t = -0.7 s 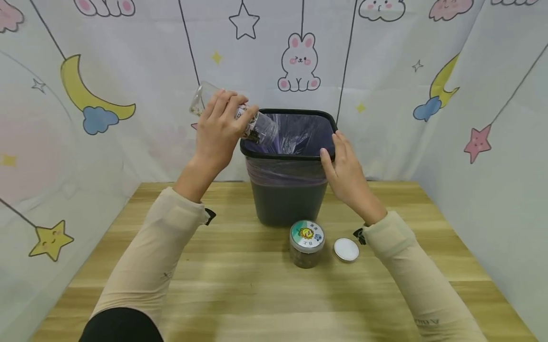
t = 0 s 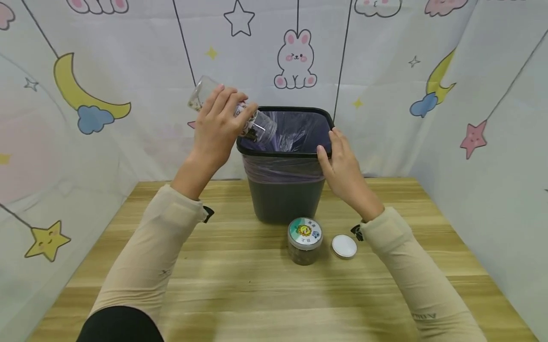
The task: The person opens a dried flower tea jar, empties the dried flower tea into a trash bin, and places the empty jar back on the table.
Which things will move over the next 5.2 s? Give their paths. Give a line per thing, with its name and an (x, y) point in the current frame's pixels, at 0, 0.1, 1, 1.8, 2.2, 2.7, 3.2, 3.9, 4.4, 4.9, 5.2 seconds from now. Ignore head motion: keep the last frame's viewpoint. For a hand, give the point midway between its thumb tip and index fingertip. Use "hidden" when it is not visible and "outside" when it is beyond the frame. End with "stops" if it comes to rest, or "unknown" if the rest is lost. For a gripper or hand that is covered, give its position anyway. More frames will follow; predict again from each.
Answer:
left hand: (240, 107) (239, 108) (240, 111) (243, 112) (242, 113) (244, 110) (241, 112) (242, 115) (247, 114) stops

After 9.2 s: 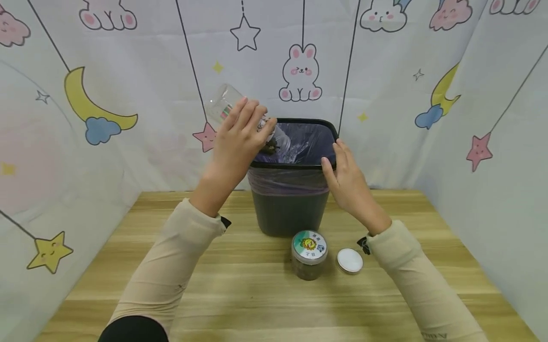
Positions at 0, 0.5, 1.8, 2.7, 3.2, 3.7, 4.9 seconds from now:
clear glass jar with printed pattern: (247, 122) (242, 125) (244, 125) (246, 126) (243, 126) (234, 126) (224, 142)
left hand: (254, 118) (251, 123) (254, 121) (258, 126) (252, 126) (242, 121) (217, 147)

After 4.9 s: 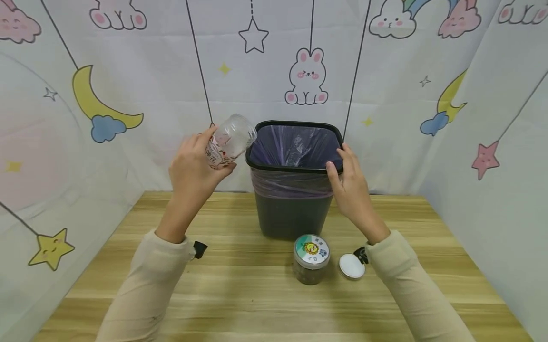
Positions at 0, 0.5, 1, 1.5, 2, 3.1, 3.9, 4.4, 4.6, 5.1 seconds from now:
clear glass jar with printed pattern: (230, 143) (221, 164) (221, 184) (225, 204) (227, 217) (231, 232) (232, 239) stops
left hand: (222, 148) (222, 171) (222, 190) (226, 208) (229, 217) (234, 227) (234, 234) (233, 237) stops
right hand: (327, 155) (327, 155) (328, 154) (328, 153) (332, 153) (343, 176) (342, 210) (340, 220) stops

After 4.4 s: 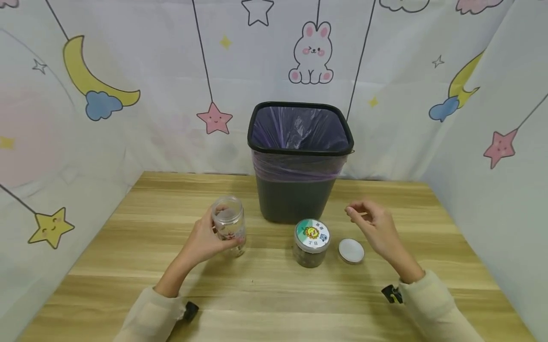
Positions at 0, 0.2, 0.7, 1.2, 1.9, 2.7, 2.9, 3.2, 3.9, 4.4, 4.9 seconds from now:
left hand: (233, 221) (233, 222) (229, 223) (216, 237) (239, 266) (279, 245) (284, 241) (291, 239) (299, 239) (303, 240) (305, 240)
right hand: (341, 207) (341, 210) (342, 211) (342, 213) (340, 215) (331, 219) (330, 219) (326, 220) (320, 222) (317, 223) (315, 223)

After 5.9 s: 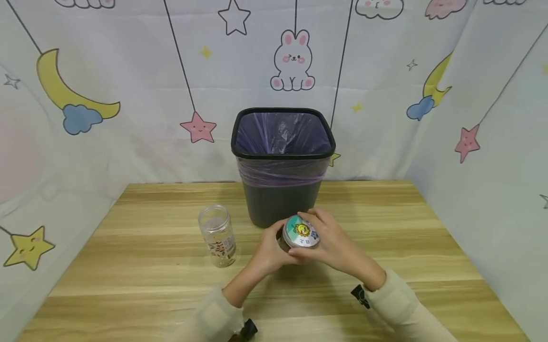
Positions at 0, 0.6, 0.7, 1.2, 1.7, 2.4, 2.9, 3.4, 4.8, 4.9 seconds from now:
tea jar with colorful cartoon lid: (299, 237) (296, 235) (296, 235) (293, 235) (292, 236) (291, 238) (289, 241) (285, 235) (287, 240) (286, 240)
left hand: (295, 236) (295, 235) (295, 236) (293, 236) (292, 237) (291, 240) (289, 245) (284, 236) stops
right hand: (290, 232) (286, 231) (286, 232) (284, 234) (283, 235) (283, 238) (282, 243) (277, 231) (278, 240) (278, 239)

